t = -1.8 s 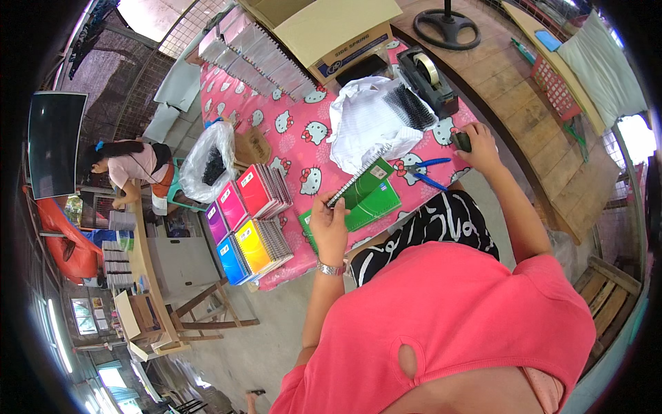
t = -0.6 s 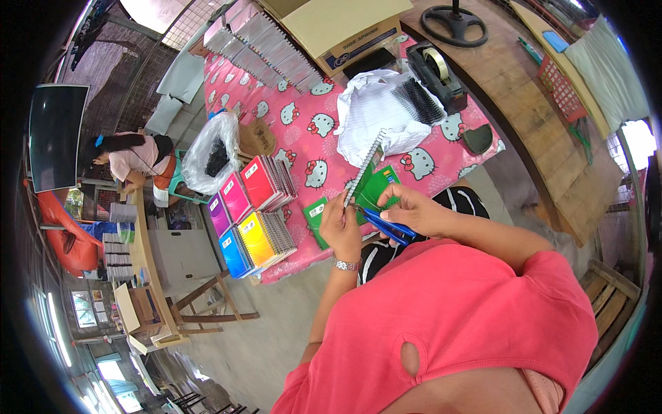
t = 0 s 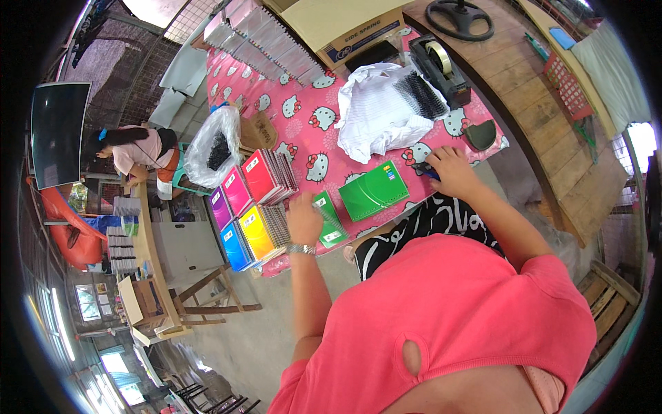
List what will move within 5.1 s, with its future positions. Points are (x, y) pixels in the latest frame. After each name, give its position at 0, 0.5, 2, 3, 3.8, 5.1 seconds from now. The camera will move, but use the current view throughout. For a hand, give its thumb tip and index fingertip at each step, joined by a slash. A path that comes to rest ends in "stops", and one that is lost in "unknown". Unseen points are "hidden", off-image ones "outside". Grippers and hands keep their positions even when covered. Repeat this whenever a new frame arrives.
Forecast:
dark green rubber piece: (480, 135) (480, 135) (480, 135) (480, 135) (473, 135) (393, 167)
green notebook: (373, 191) (373, 191) (382, 175) (380, 176) (377, 179) (371, 183)
black spiral coil: hidden (411, 90) (401, 164) (391, 174) (380, 184) (377, 187)
left hand: (315, 213)/(316, 205) (332, 221)/(320, 203) (376, 180)/(372, 170) (380, 182)/(376, 172) (389, 188)/(382, 178) (385, 195)/(368, 178)
right hand: (435, 180)/(432, 161) (417, 104)/(419, 100) (405, 169)/(397, 160) (408, 180)/(401, 169) (468, 137)/(478, 126) (405, 181)/(381, 173)

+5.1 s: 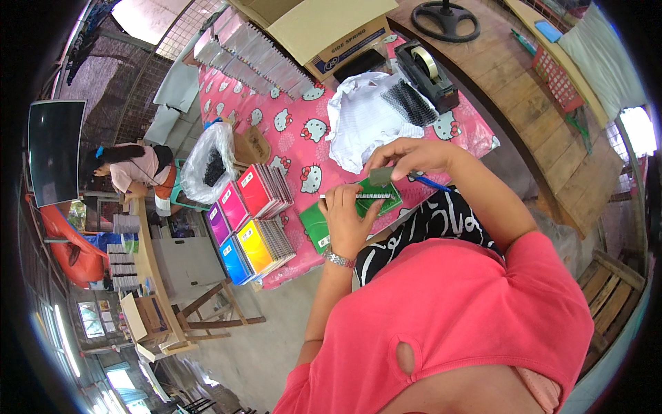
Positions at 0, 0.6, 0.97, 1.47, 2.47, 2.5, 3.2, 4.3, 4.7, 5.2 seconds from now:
blue-handled pliers: (422, 179) (422, 179) (422, 179) (422, 179) (354, 209) (354, 209) (411, 171) (418, 180) stops
dark green rubber piece: (382, 176) (379, 180) (369, 179) (446, 136) (462, 135) stops
green notebook: (362, 193) (365, 196) (364, 198) (364, 186) (358, 179) (357, 179) (312, 227) stops
green notebook: (380, 205) (380, 205) (380, 205) (380, 205) (380, 205) (380, 205) (380, 205) (365, 198) (361, 191) (362, 185)
black spiral coil: (370, 196) (376, 190) (375, 191) (365, 182) (354, 167) (354, 167) (331, 221) (331, 221) hidden hidden
black spiral coil: hidden hidden hidden hidden hidden hidden hidden (376, 103) (380, 142) (380, 167)
left hand: (378, 203)/(360, 187) (363, 199)/(352, 189) (360, 201)/(352, 189) (347, 198)/(339, 191) (338, 202)/(334, 191) (338, 202)/(334, 191) (314, 248)/(307, 247) (382, 215)/(380, 202) (362, 196)/(359, 185) (358, 193)/(350, 185)
right hand: (395, 189)/(372, 182) (391, 183)/(367, 177) (382, 186)/(364, 181) (443, 148)/(443, 134) (369, 220)/(369, 202) (368, 220)/(366, 202) (412, 173)/(413, 162) (387, 109)/(374, 99) (369, 151)/(363, 152) (381, 173)/(378, 171)

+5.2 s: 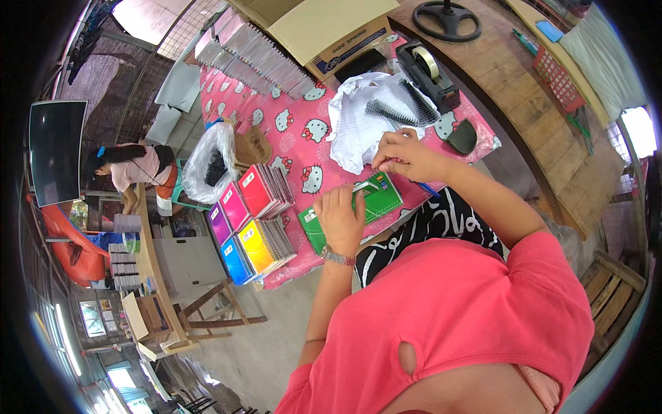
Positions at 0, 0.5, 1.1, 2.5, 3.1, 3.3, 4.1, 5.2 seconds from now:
blue-handled pliers: (424, 185) (424, 185) (424, 185) (424, 185) (424, 185) (424, 185) (424, 185) (355, 217)
dark green rubber piece: (461, 138) (461, 138) (461, 138) (391, 180) (377, 177) (364, 183) (461, 135) (464, 139)
black spiral coil: (381, 168) (379, 182) (372, 197) (378, 201) (367, 199) (366, 199) (359, 172) (357, 175)
left hand: (359, 194)/(351, 186) (368, 195)/(361, 184) (375, 203)/(368, 192) (380, 208)/(364, 193) (359, 204)/(345, 195) (358, 205)/(344, 194) (342, 201)/(333, 194) (341, 205)/(336, 196)
right hand: (382, 174)/(379, 172) (385, 183)/(376, 176) (415, 141)/(418, 134) (388, 200)/(380, 195) (378, 196)/(368, 186) (374, 203)/(361, 200) (444, 148)/(448, 123) (370, 232)/(358, 204)

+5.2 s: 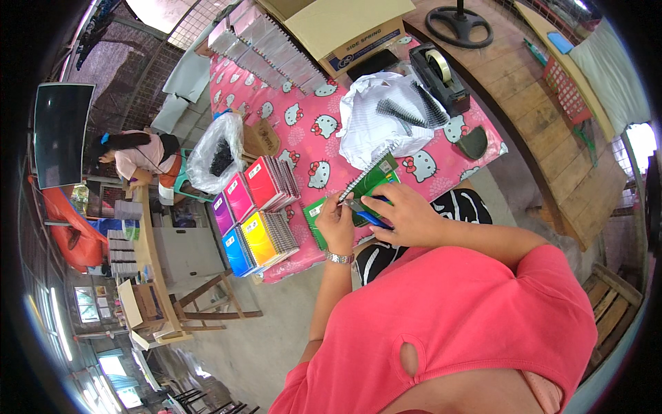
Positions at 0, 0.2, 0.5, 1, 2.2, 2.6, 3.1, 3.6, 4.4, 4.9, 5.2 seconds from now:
blue-handled pliers: (366, 210) (375, 223) (413, 170) (428, 178) stops
dark green rubber piece: (473, 143) (473, 143) (473, 143) (473, 143) (473, 143) (473, 143) (473, 143) (473, 143) (406, 174) (398, 173) (404, 171)
green notebook: (369, 181) (359, 174) (311, 200) (317, 221) stops
green notebook: (378, 199) (378, 199) (378, 199) (378, 199) (378, 181) (380, 178) (380, 181) (388, 182) (388, 183) (382, 182) (364, 188)
black spiral coil: (364, 173) (359, 170) (312, 198) (334, 213) stops
black spiral coil: hidden hidden hidden (393, 109) (394, 185) (392, 181) (394, 181) (390, 184) (389, 192) (389, 188) (393, 186)
left hand: (347, 201)/(343, 192) (341, 203)/(337, 194) (293, 210)/(291, 202) (327, 219)/(312, 203) (370, 205)/(372, 192) (375, 188)/(370, 181) (377, 187)/(372, 179) (387, 193)/(384, 181) (388, 199)/(377, 185) stops
right hand: (376, 229)/(366, 201) (372, 231)/(363, 206) (412, 185)/(407, 160) (398, 121)/(400, 111) (406, 187)/(394, 179) (399, 180)/(389, 174) (398, 184)/(393, 173) (395, 184)/(389, 170) (415, 186)/(401, 176) (409, 186)/(399, 174) (420, 177)/(401, 172)

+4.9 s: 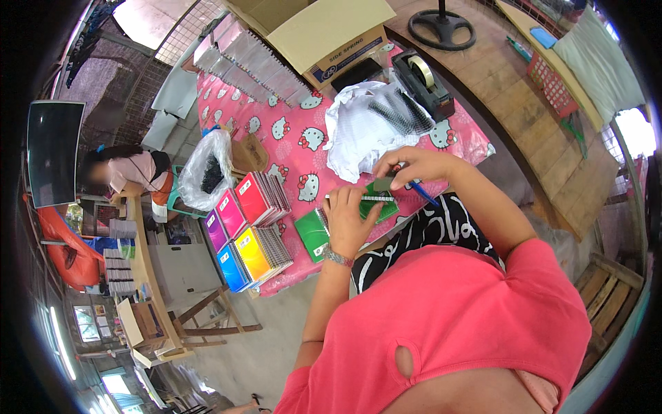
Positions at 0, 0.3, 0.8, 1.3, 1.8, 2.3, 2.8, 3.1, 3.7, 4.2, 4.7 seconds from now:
blue-handled pliers: (418, 186) (418, 186) (418, 186) (418, 186) (418, 186) (418, 186) (416, 182) (416, 173) (354, 220) (363, 224) (409, 180)
dark green rubber piece: (385, 182) (388, 181) (382, 179) (375, 184) (360, 190) (386, 171) (453, 145) stops
green notebook: (364, 197) (366, 196) (367, 197) (368, 194) (362, 202) (365, 195) (353, 189) (353, 188) (354, 187) (352, 191) (312, 235)
black spiral coil: (376, 198) (381, 195) (381, 195) (386, 191) (365, 198) (367, 196) (349, 176) (349, 175) (348, 178) (350, 186) (325, 227)
left hand: (378, 205)/(364, 190) (380, 204)/(366, 191) (379, 202)/(363, 191) (381, 201)/(362, 188) (354, 207)/(346, 196) (354, 205)/(345, 198) (328, 208)/(324, 203) (333, 207)/(326, 201) (336, 210)/(331, 202) (333, 217)/(328, 212) (301, 256)/(295, 255)
right hand: (396, 194)/(386, 183) (406, 185)/(387, 181) (399, 189)/(385, 184) (392, 186)/(377, 182) (376, 191)/(359, 190) (394, 175)/(384, 170) (420, 195)/(419, 170) (421, 188)/(423, 164) (368, 233)/(353, 205) (363, 228)/(353, 218) (407, 183)/(408, 173)

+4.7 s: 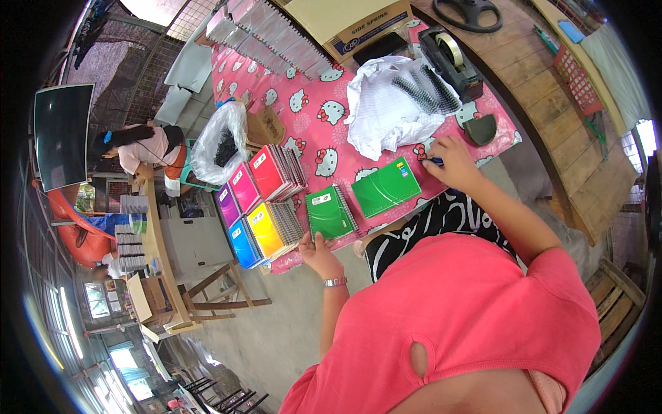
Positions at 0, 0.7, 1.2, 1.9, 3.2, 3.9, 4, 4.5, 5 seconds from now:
green notebook: (386, 187) (386, 187) (389, 184) (390, 178) (375, 182) (364, 188) (365, 189) (362, 195) (363, 201)
black spiral coil: hidden (407, 85) (396, 107) (407, 168) (410, 161) (411, 175) (412, 178) (414, 165) hidden
left hand: (317, 233)/(310, 232) (329, 233)/(318, 234) (387, 209)/(380, 198) (381, 189)/(382, 175) (401, 178)/(398, 163) (405, 187)/(400, 174) (405, 192)/(403, 178) (411, 174)/(405, 162) (405, 176)/(393, 164)
right hand: (431, 164)/(433, 154) (419, 99)/(417, 93) (418, 117)/(403, 110) (419, 171)/(406, 161) (419, 177)/(403, 158) (421, 189)/(412, 173) (425, 192)/(416, 177) (428, 168)/(417, 153) (476, 133)/(481, 113)

